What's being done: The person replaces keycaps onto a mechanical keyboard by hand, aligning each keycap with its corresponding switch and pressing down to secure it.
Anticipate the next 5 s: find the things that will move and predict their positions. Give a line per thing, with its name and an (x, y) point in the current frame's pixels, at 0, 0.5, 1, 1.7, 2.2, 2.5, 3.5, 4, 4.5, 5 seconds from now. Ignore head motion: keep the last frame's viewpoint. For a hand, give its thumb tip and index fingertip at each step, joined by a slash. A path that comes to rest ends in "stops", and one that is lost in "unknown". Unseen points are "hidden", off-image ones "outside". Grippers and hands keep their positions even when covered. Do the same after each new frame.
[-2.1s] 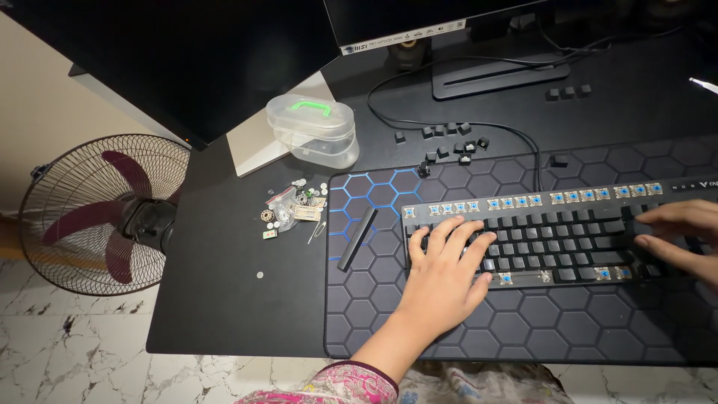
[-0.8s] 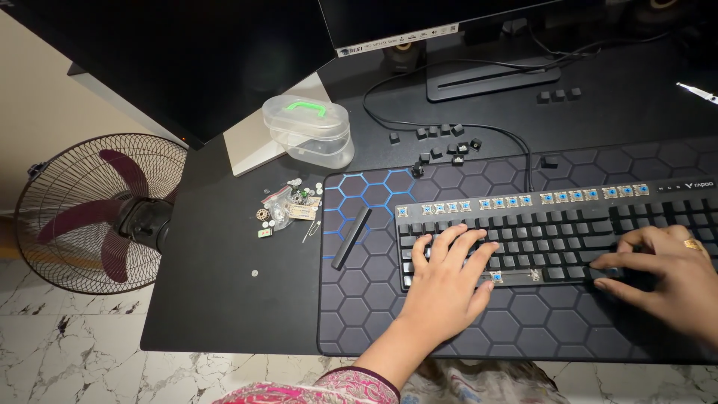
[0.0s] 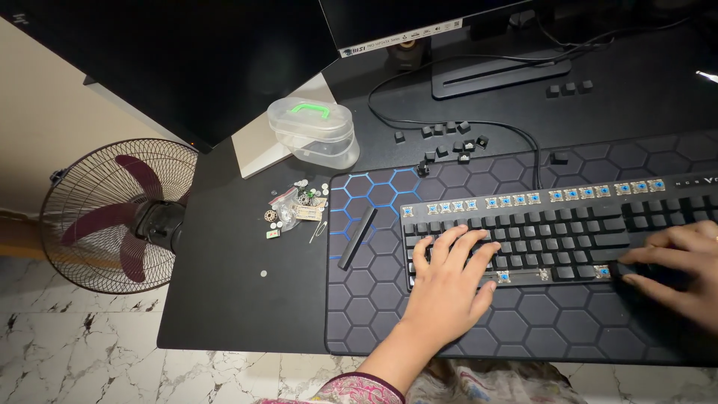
small black keycap: (619, 269) (612, 278) (607, 251) (622, 241) (608, 281) (605, 281) (601, 286) (595, 291) stops
small black keycap: (559, 157) (559, 157) (569, 185) (586, 228) hidden hidden hidden hidden (574, 292) (574, 292)
left hand: (490, 288)/(492, 247) (519, 254)/(524, 216) (537, 166)/(542, 159) (595, 234)/(591, 216) (603, 289)/(609, 268) (603, 289)/(599, 277) (592, 293)/(586, 294) (570, 301)/(580, 285) (548, 310)/(562, 280) (514, 276)/(519, 249)
right hand: (633, 284)/(628, 259) (623, 289)/(623, 271) (623, 254)/(624, 234) (636, 245)/(633, 221) (621, 288)/(624, 270) (621, 291)/(623, 272) (622, 306)/(615, 282) (591, 359)/(584, 321) (582, 346)/(599, 289) (613, 154)/(613, 141)

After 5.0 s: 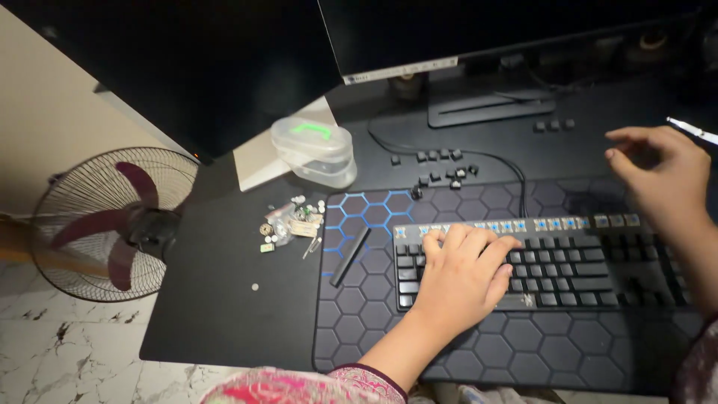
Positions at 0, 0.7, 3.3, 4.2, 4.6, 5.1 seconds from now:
small black keycap: (569, 125) (569, 125) (569, 125) (615, 106) (650, 179) (651, 178)
left hand: (509, 272)/(515, 246) (547, 176)/(549, 152) (379, 172)/(377, 160) (493, 142)/(492, 131) (600, 147)/(602, 131) (557, 98)/(562, 95)
right hand: (612, 155)/(612, 143) (584, 119)/(584, 94) (634, 122)/(647, 101) (612, 127)/(610, 111) (641, 201)/(629, 182) (640, 200)/(619, 184)

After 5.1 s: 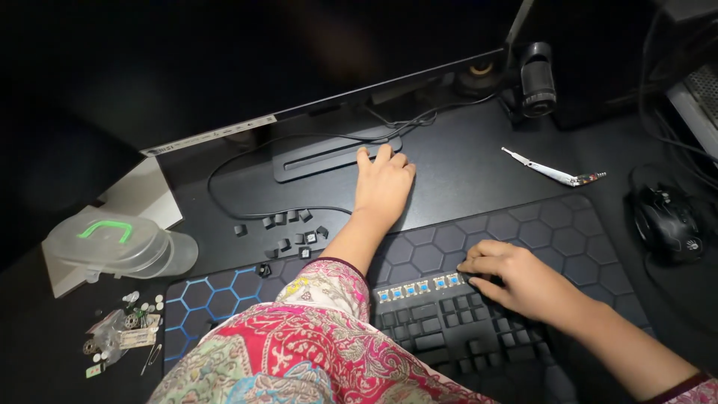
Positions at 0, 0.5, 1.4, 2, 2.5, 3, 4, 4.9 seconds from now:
small black keycap: (466, 276) (462, 279) (486, 264) (482, 266) (479, 271) (477, 273) (479, 268) hidden
small black keycap: (399, 173) (399, 173) (399, 173) (399, 173) (399, 173) (399, 173) (464, 195) (452, 270)
left hand: (402, 177)/(407, 172) (392, 169)/(398, 166) (469, 278)/(474, 263) (465, 279)/(469, 262) (462, 280)/(467, 271) (463, 283)/(464, 272) (406, 264)/(400, 239) (449, 279)/(445, 264)
right hand: (473, 284)/(456, 267) (468, 286)/(453, 270) (486, 275)/(478, 252) (483, 277)/(476, 250) (479, 281)/(476, 264) (478, 283)/(476, 263) (469, 203)/(462, 185) (457, 281)/(450, 237)

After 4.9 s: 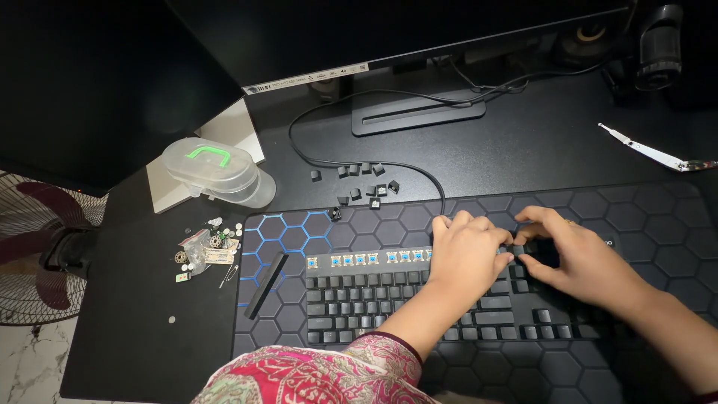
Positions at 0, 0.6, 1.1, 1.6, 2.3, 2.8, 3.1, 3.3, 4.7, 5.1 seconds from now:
small black keycap: (315, 175) (315, 175) (315, 175) (315, 175) (315, 175) (315, 175) (315, 175) (315, 175) (318, 164) (283, 239)
left hand: (511, 258)/(508, 242) (517, 261)/(506, 246) (515, 257)/(506, 243) (509, 264)/(502, 251) (438, 251)/(432, 222) (243, 272)/(241, 252) (204, 298)/(208, 286) (202, 308)/(208, 298) (194, 299)/(202, 285) (218, 290)/(222, 275)
right hand: (518, 261)/(518, 214) (516, 262)/(514, 215) (523, 263)/(524, 222) (511, 263)/(511, 218) (480, 262)/(479, 227) (356, 275)/(359, 259) (281, 314)/(284, 304) (270, 315)/(274, 303) (332, 167)/(327, 156) (304, 242)/(296, 228)

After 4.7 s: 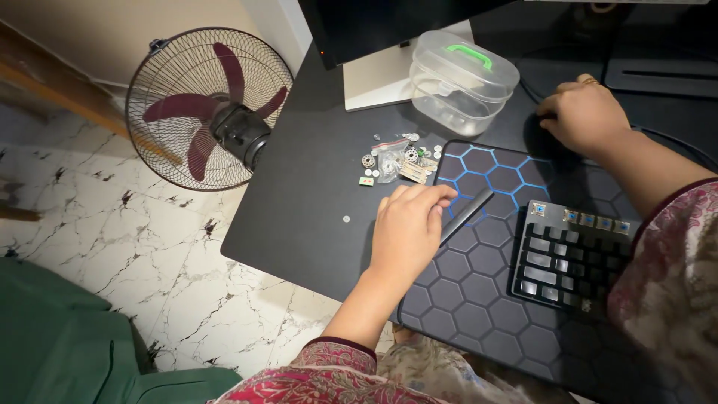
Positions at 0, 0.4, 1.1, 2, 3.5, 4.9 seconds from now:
black spacebar keycap: (464, 218) (464, 218) (464, 218) (476, 220) (599, 188) (667, 320)
small black keycap: (541, 117) (531, 179) (534, 213) (542, 220) hidden (560, 208)
left hand: (438, 207)/(452, 196) (475, 206)/(486, 192) (473, 212)/(482, 202) (468, 239)/(474, 211) (586, 204)/(594, 177) (613, 313)/(640, 307)
right hand: (547, 125)/(542, 113) (538, 190)/(531, 174) (540, 225)/(528, 204) (547, 231)/(537, 213) (575, 216)/(580, 180) (705, 355)/outside

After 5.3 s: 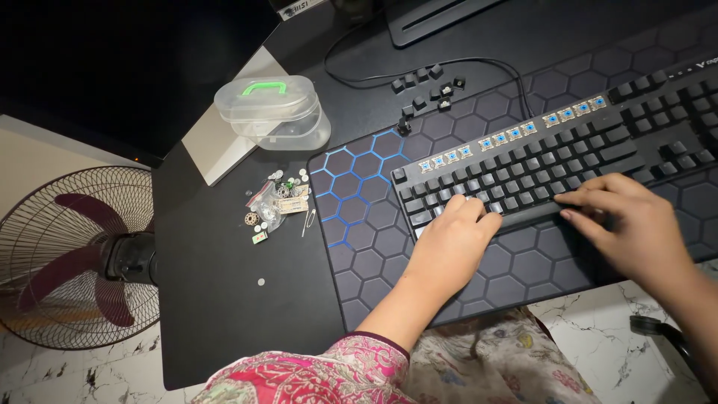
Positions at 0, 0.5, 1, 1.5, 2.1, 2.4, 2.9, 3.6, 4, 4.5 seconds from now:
small black keycap: (397, 84) (397, 84) (397, 84) (397, 84) (405, 87) (412, 83) (402, 85) (410, 161) (429, 172) hidden
left hand: (481, 237)/(491, 227) (489, 253)/(491, 246) (484, 241)/(502, 208) (385, 217)/(376, 186) (369, 196)/(362, 170) (390, 158)/(380, 134) (407, 92)/(398, 80) (414, 171)/(408, 154) (429, 180)/(433, 166) (435, 182)/(438, 173)
right hand: (566, 216)/(562, 194) (569, 221)/(565, 208) (602, 209)/(603, 177) (424, 91)/(413, 70) (411, 95)/(406, 75) (418, 94)/(413, 76) (413, 95)/(398, 52) (446, 141)/(436, 121) (474, 138)/(468, 122) (457, 101)/(453, 86)

